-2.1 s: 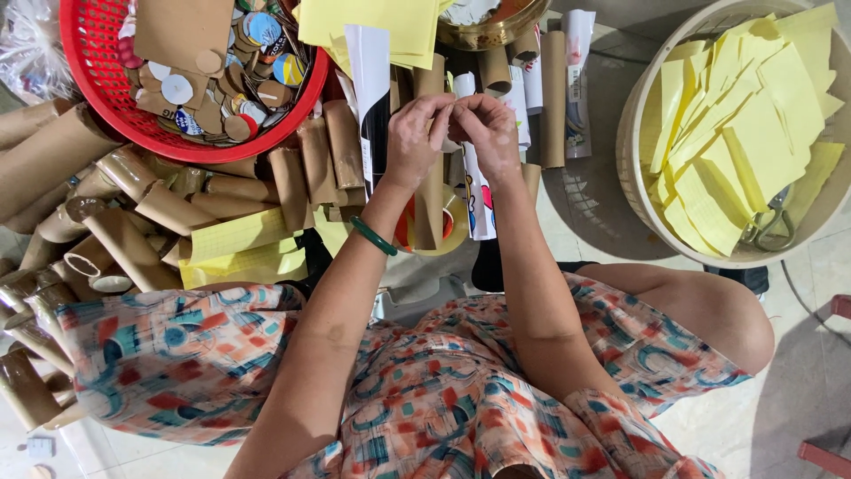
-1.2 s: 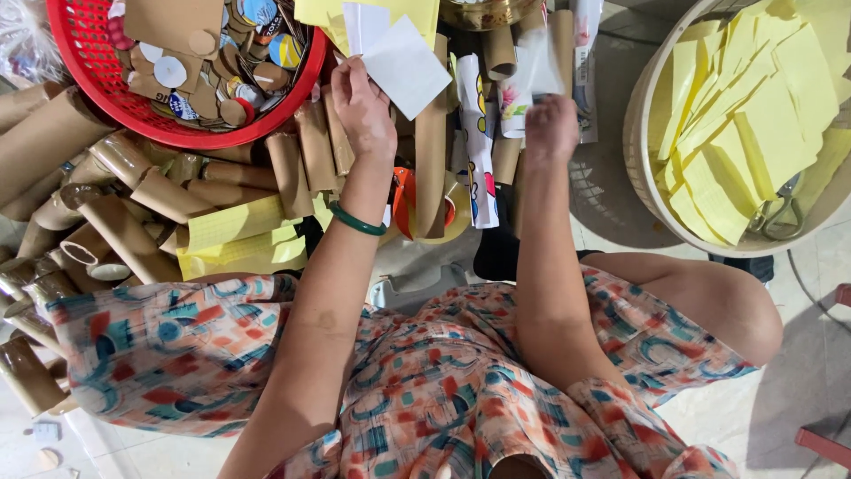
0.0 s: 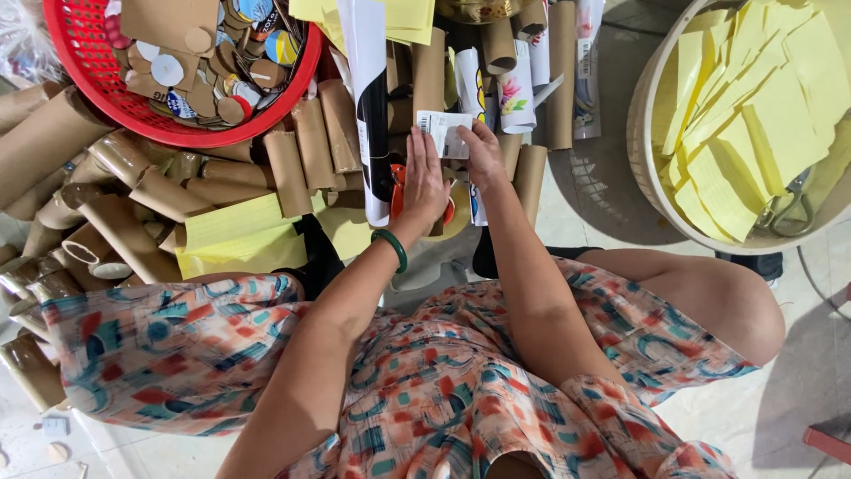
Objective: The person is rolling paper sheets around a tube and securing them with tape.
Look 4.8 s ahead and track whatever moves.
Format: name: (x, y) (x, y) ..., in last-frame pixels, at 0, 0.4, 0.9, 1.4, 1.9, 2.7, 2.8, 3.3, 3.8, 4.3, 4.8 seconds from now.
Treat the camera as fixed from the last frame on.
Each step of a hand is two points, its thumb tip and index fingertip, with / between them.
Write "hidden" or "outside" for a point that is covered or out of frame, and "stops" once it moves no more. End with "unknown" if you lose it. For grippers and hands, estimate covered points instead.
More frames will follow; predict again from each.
white shipping label: (443, 134) (448, 124) (447, 131) (440, 147) (440, 141) hidden hidden hidden hidden hidden (437, 162)
long brown cardboard tube: (429, 106) (449, 128) (450, 129) (437, 148) (436, 137) (439, 165) stops
rolled cartoon-printed sheets: (469, 100) (469, 100) (469, 100) (480, 132) (485, 116) (450, 105) (450, 116) (452, 128) (430, 118) (378, 77) (331, 64)
left hand: (449, 180)/(427, 130) (454, 167)/(426, 128) (452, 127)/(439, 125) (445, 164)/(432, 115) (453, 168)/(425, 109) (456, 90)/(453, 77) (456, 92)/(459, 84) (469, 125)/(464, 117) (449, 130)/(448, 120) (376, 42)/(398, 46) (285, 26)/(328, 23)
right hand: (460, 127)/(458, 119) (459, 124)/(470, 107) (471, 109)/(463, 97) (474, 155)/(498, 124) (478, 137)/(495, 116) (480, 100)/(481, 96) (482, 90)/(484, 80) (494, 82)/(500, 80) (536, 80)/(539, 75) (528, 44)/(523, 38) (497, 143)/(483, 118)

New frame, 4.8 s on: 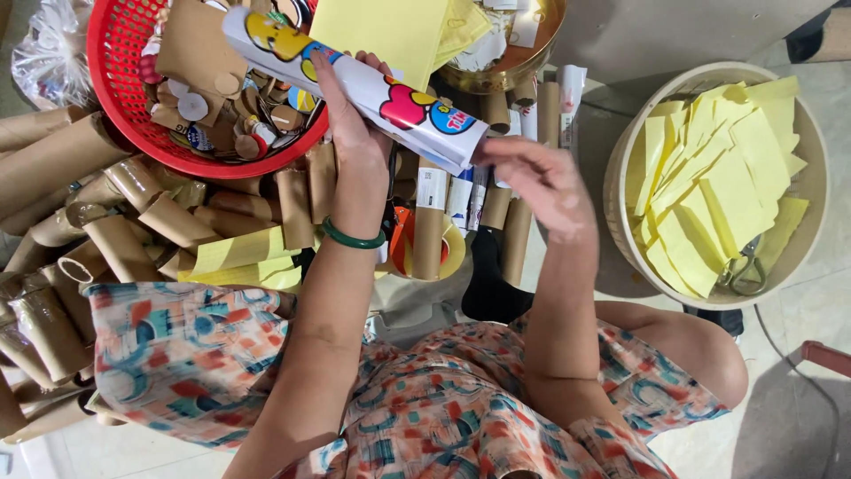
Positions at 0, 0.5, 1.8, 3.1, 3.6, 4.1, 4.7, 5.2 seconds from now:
rolled cartoon-printed sheets: (356, 90) (337, 74) (383, 102) (456, 143) (415, 133) (413, 118) (416, 120) (421, 125)
small white paper slip: hidden hidden hidden hidden hidden (531, 11) (517, 35) (526, 24)
left hand: (316, 56)/(351, 58) (278, 39)/(308, 16) (397, 121)/(391, 99) (460, 175)/(438, 133) (434, 129)/(404, 117) (428, 114)/(412, 108) (427, 110)/(422, 110) (424, 103)/(430, 105)
right hand: (499, 170)/(486, 148) (440, 165)/(421, 138) (460, 161)/(456, 149) (541, 89)/(525, 71) (506, 35)/(506, 29) (495, 51)/(512, 35) (527, 36)/(530, 42) (532, 28)/(545, 39)

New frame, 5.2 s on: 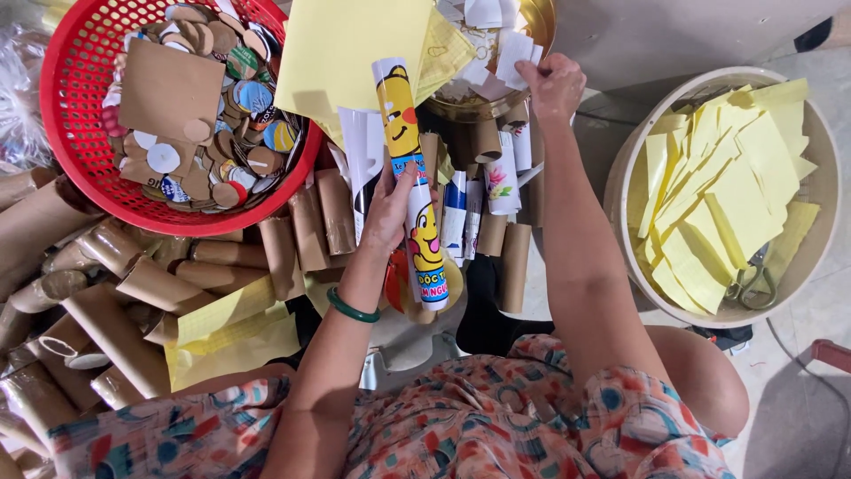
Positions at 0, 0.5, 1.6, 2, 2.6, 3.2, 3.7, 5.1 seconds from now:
rolled cartoon-printed sheets: (410, 184) (405, 174) (341, 184) (339, 189) (352, 191) (356, 177) (411, 185) (387, 172)
small white paper slip: (515, 59) (447, 121) hidden hidden hidden hidden hidden hidden
large yellow paper sheet: (352, 51) (352, 51) (352, 51) (352, 51) (366, 81) (503, 134) (588, 195) (471, 197)
folded yellow paper sheet: hidden hidden hidden hidden hidden (481, 189) (494, 280) (425, 228)
left hand: (412, 163)/(418, 160) (393, 150)/(415, 146) (362, 183)/(319, 155) (359, 189)/(332, 168) (370, 190)/(340, 164) (376, 187)/(355, 160) (428, 187)/(413, 150) (414, 153)/(400, 122)
right hand: (522, 64)/(536, 74) (458, 131)/(469, 129) (429, 170)/(423, 159) (414, 162)/(396, 158) (400, 134)/(404, 131) (559, 115)/(543, 87) (707, 116)/(668, 92) (445, 186)/(466, 153)

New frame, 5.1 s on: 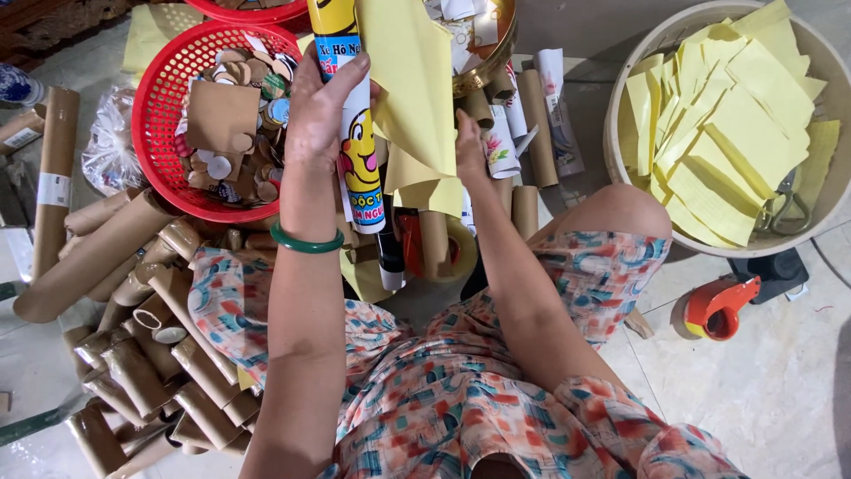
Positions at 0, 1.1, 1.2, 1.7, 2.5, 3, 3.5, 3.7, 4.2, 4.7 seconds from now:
rolled cartoon-printed sheets: (348, 87) (441, 79) (470, 78) (500, 68) (324, 52) (384, 153) (354, 183) (350, 181) (372, 162) (362, 156)
large yellow paper sheet: (410, 80) (549, 47) (570, 40) (649, 56) (383, 136) (386, 218) (378, 232) (371, 229) (381, 219) (386, 197)
folded yellow paper sheet: (432, 190) hidden hidden hidden hidden (281, 306) (501, 164) (497, 168) (394, 105) (435, 118)
left hand: (362, 59)/(353, 43) (469, 61)/(448, 31) (501, 63)/(476, 28) (526, 91)/(505, 55) (352, 75)/(349, 37) (397, 172)/(378, 124) (382, 192)/(371, 152) (380, 197)/(373, 155) (391, 185)/(382, 137) (387, 169)/(374, 117)
right hand: (443, 146)/(457, 112) (598, 43)/(618, 12) (616, 32)/(635, 6) (752, 76)/(805, 38) (429, 178)/(419, 151) (328, 287)/(331, 267) (442, 78)/(435, 72) (468, 94)/(471, 91) (492, 70)/(499, 64) (502, 43)/(509, 53)

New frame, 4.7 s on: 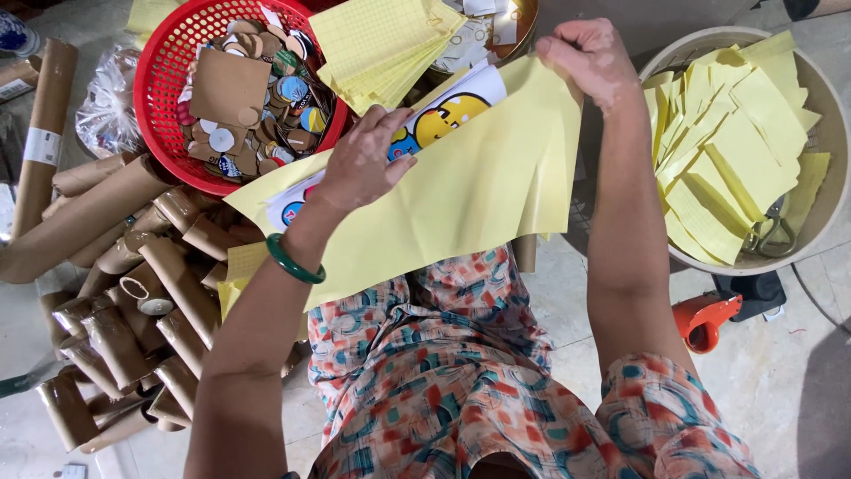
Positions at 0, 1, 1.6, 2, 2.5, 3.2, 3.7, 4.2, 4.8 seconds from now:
rolled cartoon-printed sheets: (388, 146) (344, 148) (375, 155) (382, 167) (406, 211) (388, 208) (400, 207) (401, 214) (306, 219)
large yellow paper sheet: (419, 186) (394, 164) (403, 177) (393, 204) (394, 178) (386, 173) (390, 171) (391, 169) (406, 192)
folded yellow paper sheet: (467, 118) (538, 152) (581, 89) stops
left hand: (411, 162)/(405, 109) (367, 152)/(334, 112) (391, 162)/(382, 119) (406, 169)/(417, 127) (423, 214)/(446, 182) (420, 216)/(426, 165) (422, 256)/(428, 171) (423, 258)/(426, 185) (421, 238)/(402, 205)
right hand: (538, 51)/(543, 62) (535, 135)/(534, 109) (544, 73)/(546, 65) (515, 132)/(503, 75) (526, 103)/(519, 79) (444, 212)/(450, 193) (434, 267)/(436, 227) (444, 224)/(449, 217) (440, 227)/(440, 198)

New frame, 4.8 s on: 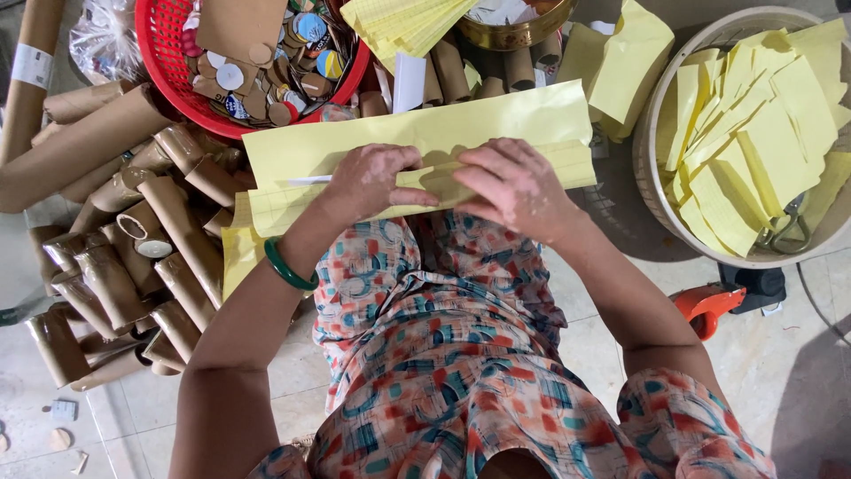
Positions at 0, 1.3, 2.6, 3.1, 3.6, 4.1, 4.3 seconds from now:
long brown cardboard tube: hidden hidden (454, 165) (454, 165) (454, 165) (475, 153) (476, 145)
large yellow paper sheet: (423, 160) (415, 71) (357, 59) (323, 46) (322, 39) (375, 54) (379, 56)
left hand: (434, 210)/(415, 172) (436, 112)/(441, 111) (327, 4)/(346, 9) (324, 12)/(333, 23) (339, 13)/(347, 19) (387, 15)/(367, 3) (380, 18)/(369, 9)
right hand: (456, 202)/(461, 170) (452, 100)/(455, 96) (420, 133)/(398, 58) (427, 89)/(435, 46) (431, 93)/(431, 89) (447, 211)/(430, 202) (458, 209)/(426, 198)

